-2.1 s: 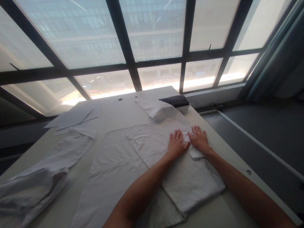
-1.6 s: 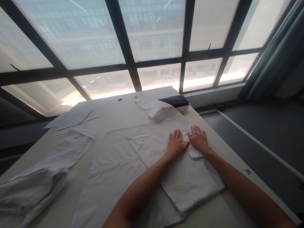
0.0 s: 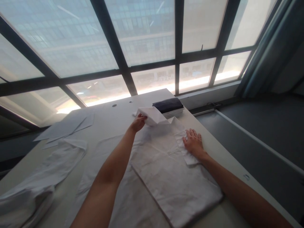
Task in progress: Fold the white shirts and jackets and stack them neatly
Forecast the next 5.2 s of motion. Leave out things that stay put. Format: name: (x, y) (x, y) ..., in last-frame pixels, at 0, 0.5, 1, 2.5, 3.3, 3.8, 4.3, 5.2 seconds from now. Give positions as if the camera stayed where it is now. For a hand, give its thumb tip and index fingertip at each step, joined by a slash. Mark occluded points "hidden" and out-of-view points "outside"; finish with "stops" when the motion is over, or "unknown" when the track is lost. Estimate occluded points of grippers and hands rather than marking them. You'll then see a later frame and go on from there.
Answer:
white long-sleeved shirt: (152, 165) (151, 170) hidden (151, 184) (151, 180) (150, 179) (155, 169) (156, 169)
left hand: (147, 118)/(146, 113) (139, 135)/(139, 132) unknown
right hand: (184, 138)/(187, 131) (184, 138)/(187, 131) (184, 138)/(186, 131) (185, 138)/(187, 132) (185, 138)/(188, 132) (184, 132)/(185, 125) (175, 119)/(177, 120) (168, 126)/(170, 120)

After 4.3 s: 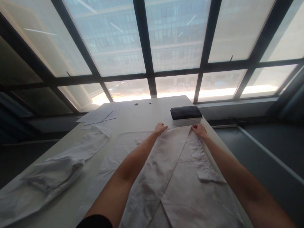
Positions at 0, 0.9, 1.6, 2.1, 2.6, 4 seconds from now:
white long-sleeved shirt: (164, 171) (164, 171) (162, 174) (160, 176) (158, 179) (156, 179)
left hand: (168, 127)/(164, 125) (172, 134)/(171, 127) (172, 155)/(174, 145) (155, 191)/(163, 176) (142, 167)/(147, 163) (153, 203)/(162, 181)
right hand: (192, 127)/(193, 128) (183, 132)/(186, 126) (169, 143)/(167, 137) (168, 144)/(169, 136) (169, 144)/(169, 136) (161, 151)/(163, 142)

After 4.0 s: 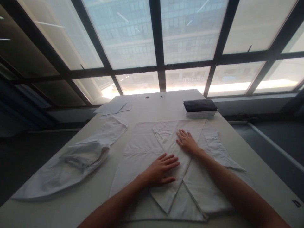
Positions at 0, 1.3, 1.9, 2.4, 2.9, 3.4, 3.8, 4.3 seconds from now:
left hand: (175, 182)/(181, 165) (170, 163)/(170, 149) (177, 182)/(185, 168) (179, 198)/(192, 200) (176, 176)/(182, 165) (175, 173)/(176, 156) stops

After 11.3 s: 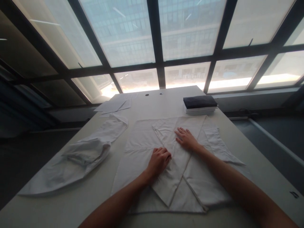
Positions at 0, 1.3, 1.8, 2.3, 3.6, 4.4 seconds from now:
left hand: (171, 157)/(170, 159) (168, 157)/(167, 158) (167, 158)/(166, 159) (165, 158)/(166, 159) (176, 166)/(177, 153) (176, 169)/(179, 157)

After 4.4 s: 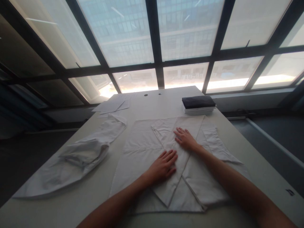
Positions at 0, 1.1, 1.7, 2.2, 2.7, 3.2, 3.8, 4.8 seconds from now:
left hand: (175, 169)/(178, 157) (175, 167)/(177, 152) (152, 143)/(151, 136) (150, 142)/(149, 136) (154, 144)/(155, 137) (166, 155)/(169, 144) (150, 141)/(149, 135) (156, 143)/(155, 134)
right hand: (176, 139)/(174, 132) (180, 127)/(183, 121) (181, 127)/(183, 121) (182, 127)/(183, 122) (180, 127)/(181, 122) (172, 133)/(172, 126) (182, 127)/(184, 122) (180, 127)/(182, 122)

